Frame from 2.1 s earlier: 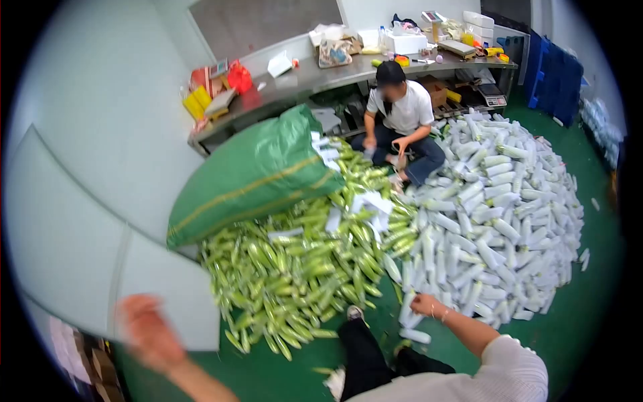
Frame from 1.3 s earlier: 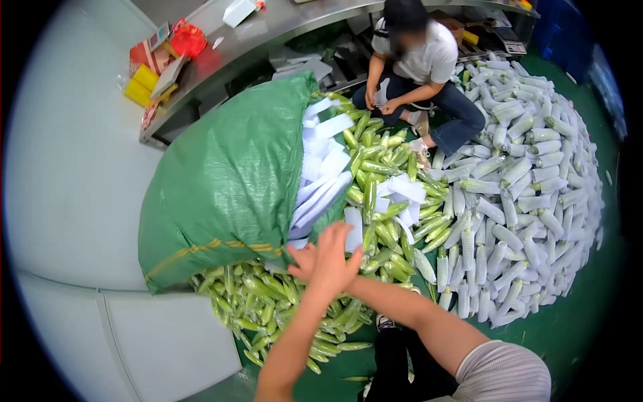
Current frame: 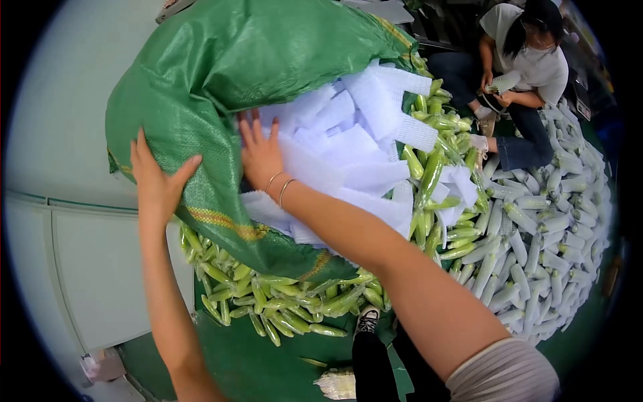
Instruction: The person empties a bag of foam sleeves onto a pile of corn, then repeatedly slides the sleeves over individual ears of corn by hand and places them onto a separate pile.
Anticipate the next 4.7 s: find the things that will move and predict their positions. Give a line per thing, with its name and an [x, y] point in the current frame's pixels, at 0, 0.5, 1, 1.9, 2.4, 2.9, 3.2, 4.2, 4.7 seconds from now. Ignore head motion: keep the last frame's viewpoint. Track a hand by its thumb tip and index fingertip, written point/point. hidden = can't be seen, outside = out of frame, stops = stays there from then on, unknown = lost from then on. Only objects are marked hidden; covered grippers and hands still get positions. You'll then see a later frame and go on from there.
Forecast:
large green woven sack: [236, 111] [256, 101] [258, 93] [246, 111] [250, 131] [254, 134] [223, 135] [229, 166] [249, 180]
bunch of white foam sleeves: [337, 156] [396, 120] [415, 124] [415, 124] [415, 124] [415, 124] [415, 124] [415, 124] [409, 203]
left hand: [189, 159]/[141, 131] [244, 122]/[206, 101] [239, 120]/[210, 111] [218, 131]/[204, 131] [199, 153]/[201, 150] [172, 169]/[172, 168] [119, 249]/[120, 240] [196, 237]/[185, 232] [199, 248]/[190, 242]
right hand: [247, 149]/[238, 129] [422, 87]/[419, 62] [297, 157]/[293, 149] [272, 129]/[265, 107] [243, 159]/[252, 136] [276, 218]/[283, 191] [246, 217]/[253, 192] [238, 234]/[246, 214] [297, 259]/[305, 241]

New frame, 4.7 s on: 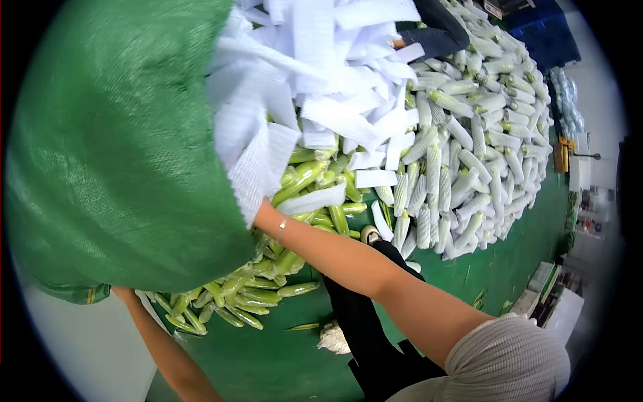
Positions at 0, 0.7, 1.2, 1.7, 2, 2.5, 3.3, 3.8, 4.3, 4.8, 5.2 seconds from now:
large green woven sack: [121, 151] [241, 191] [241, 191] [241, 191] [241, 191] [241, 191] [241, 191] hidden hidden hidden hidden
bunch of white foam sleeves: [316, 80] [426, 134] stops
white foam net sleeve: hidden [374, 178] [374, 178] [374, 178] [374, 178] [374, 178] [374, 178] [379, 186] [382, 214] [422, 240] [450, 235]
corn ear in foam netting: hidden [385, 191] [385, 191] [385, 191] [385, 191] [385, 191] [385, 191] [385, 191] [385, 191] [421, 209] [456, 215]
white foam net sleeve: hidden hidden hidden hidden hidden [408, 148] [408, 148] [408, 148] [408, 148] [411, 165] [411, 165]
left hand: [121, 267]/[112, 265] [364, 331]/[362, 330] [350, 334]/[349, 335] [345, 296]/[344, 297] [333, 277]/[332, 278] [367, 214]/[368, 209] [359, 199]/[362, 191] [393, 160]/[395, 156] [406, 177]/[409, 168] [393, 166]/[393, 161] [324, 254]/[320, 249]
right hand: [205, 221]/[208, 196] [426, 267]/[425, 264] [392, 314]/[394, 312] [349, 296]/[346, 291] [357, 287]/[356, 283] [423, 300]/[424, 299] [413, 230]/[417, 227] [397, 188]/[403, 184] [400, 201]/[401, 196] [429, 228]/[437, 217] [457, 229]/[464, 223]

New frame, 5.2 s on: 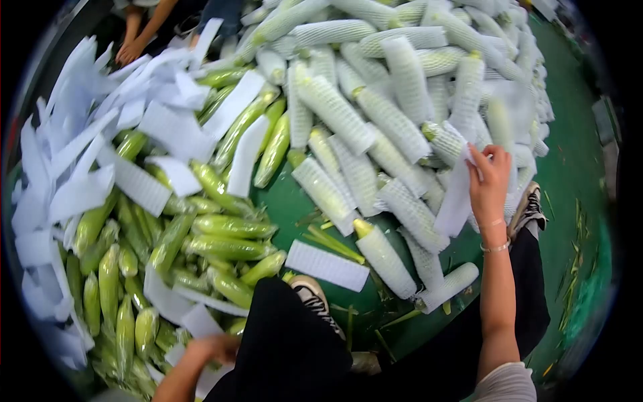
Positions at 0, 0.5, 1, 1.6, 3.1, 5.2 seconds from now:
white foam net sleeve: [457, 196] [329, 191] [274, 174] [287, 181] [277, 203] hidden
corn ear in foam netting: [449, 144] [457, 156] stops
green ear of corn: [272, 149] [272, 149] [272, 149] [272, 149] [266, 207] hidden
white foam net sleeve: [247, 156] [247, 156] [247, 156] [247, 156] [247, 156] [241, 211]
green ear of corn: hidden [241, 112] [241, 112] [241, 112] [241, 112] [254, 193]
left hand: [239, 357]/[237, 350] [285, 162]/[290, 161] [256, 154]/[251, 158] [260, 166]/[253, 162] [271, 187]/[269, 190] [259, 199]/[275, 192]
right hand: [468, 169]/[469, 143] [290, 165]/[291, 162] [273, 174]/[276, 169] [273, 174]/[271, 176] [293, 204]/[298, 180] [275, 188]/[280, 194]

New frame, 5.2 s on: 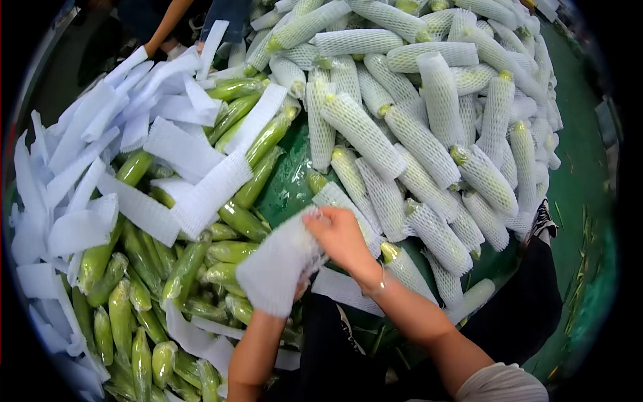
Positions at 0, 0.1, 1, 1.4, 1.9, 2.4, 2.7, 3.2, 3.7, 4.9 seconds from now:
white foam net sleeve: [281, 263] [277, 237] outside hidden hidden hidden hidden hidden hidden hidden
green ear of corn: [299, 246] [296, 221] outside hidden hidden hidden hidden hidden hidden hidden
white foam net sleeve: [212, 194] [212, 194] [218, 184] [259, 249] [309, 122] [300, 112] [298, 189] [245, 212] [299, 291] hidden
white foam net sleeve: [184, 151] [184, 151] [184, 151] [184, 151] [184, 151] [184, 151] [184, 151] [184, 151] [184, 151] [261, 194]
left hand: [289, 235]/[305, 225] [282, 221]/[295, 213] [226, 179]/[210, 168] [250, 214]/[259, 215] [282, 104]/[283, 108] [278, 112]/[265, 108] [264, 140]/[254, 143] [214, 186]/[206, 193] [297, 229]/[292, 229] [278, 191]/[269, 184]
right hand: [306, 222]/[311, 227] [303, 202]/[305, 210] [457, 3]/[455, 5] [271, 208]/[274, 185] [291, 112]/[290, 113] [284, 119]/[282, 119] [299, 150]/[289, 157] [251, 177]/[238, 187] [315, 234]/[320, 245] [319, 160]/[328, 127]

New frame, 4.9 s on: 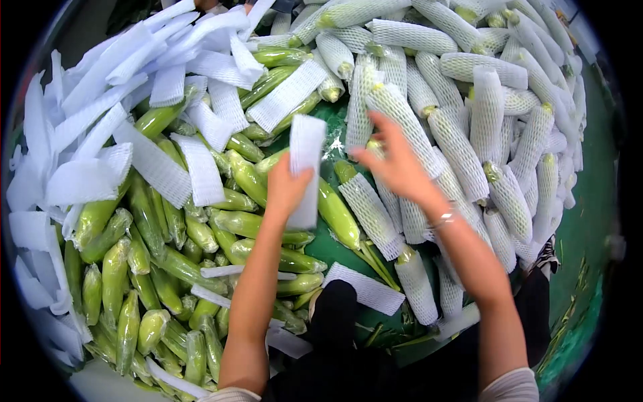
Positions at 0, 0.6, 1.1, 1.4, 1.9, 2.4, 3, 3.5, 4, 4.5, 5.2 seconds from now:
white foam net sleeve: [304, 171] [361, 279] [342, 297] [346, 224] [406, 204] [531, 29] hidden hidden hidden hidden hidden
green ear of corn: [338, 213] [338, 213] [360, 239] [339, 241] [412, 196] [531, 29] hidden hidden hidden hidden hidden
white foam net sleeve: [287, 95] [287, 95] [287, 95] [287, 95] [287, 95] [316, 122] [353, 136] [325, 118] [279, 150] [357, 134] hidden
green ear of corn: hidden hidden hidden hidden [327, 78] [327, 78] [327, 78] [327, 78] [281, 146] [364, 142] hidden
white foam net sleeve: [201, 169] [201, 169] [201, 169] [201, 169] [201, 169] [201, 169] [201, 169] [201, 169] [201, 169] [201, 169] [267, 250]
left hand: [310, 170]/[301, 160] [332, 237]/[335, 231] [332, 236]/[352, 237] [314, 220]/[321, 211] [357, 196]/[348, 191] [305, 126]/[298, 123] [304, 130]/[308, 135] [309, 123]/[299, 114] [254, 147]/[253, 146] [304, 158]/[300, 151] [243, 249]/[247, 240]
right hand: [366, 147]/[380, 115] [367, 227]/[364, 232] [361, 249]/[361, 238] [352, 207]/[352, 218] [403, 194]/[382, 190] [379, 116]/[394, 97] [325, 137]/[322, 133] [328, 136]/[332, 139] [288, 161]/[289, 164] [363, 114]/[363, 114] [281, 202]/[277, 184]

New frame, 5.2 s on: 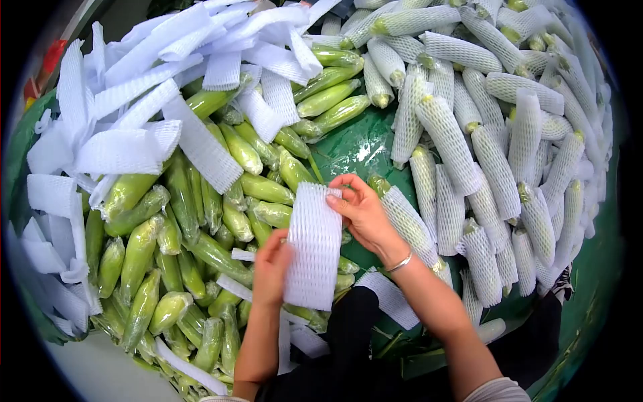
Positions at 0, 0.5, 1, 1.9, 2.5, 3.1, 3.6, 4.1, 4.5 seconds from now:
white foam net sleeve: [313, 244] [272, 138] [283, 164] [333, 257] [376, 250] [573, 64] hidden hidden hidden
green ear of corn: hidden hidden [296, 145] [354, 243] [389, 254] [572, 65] hidden hidden hidden
white foam net sleeve: [259, 115] [259, 115] [259, 115] [259, 115] [259, 115] [259, 115] [259, 115] [300, 215] [348, 307]
left hand: [290, 241]/[293, 232] [284, 152]/[287, 148] [296, 155]/[281, 158] [329, 219]/[336, 229] [357, 223]/[351, 234] [330, 75]/[304, 74] [272, 159]/[264, 158] [294, 222]/[301, 222] [337, 322]/[347, 317]
right hand: [332, 198]/[328, 181] [306, 143]/[307, 148] [294, 156]/[304, 165] [376, 230]/[370, 245] [382, 243]/[387, 234] [580, 89]/[566, 78] [348, 141]/[356, 134] [359, 191]/[362, 176] [374, 265]/[371, 250]

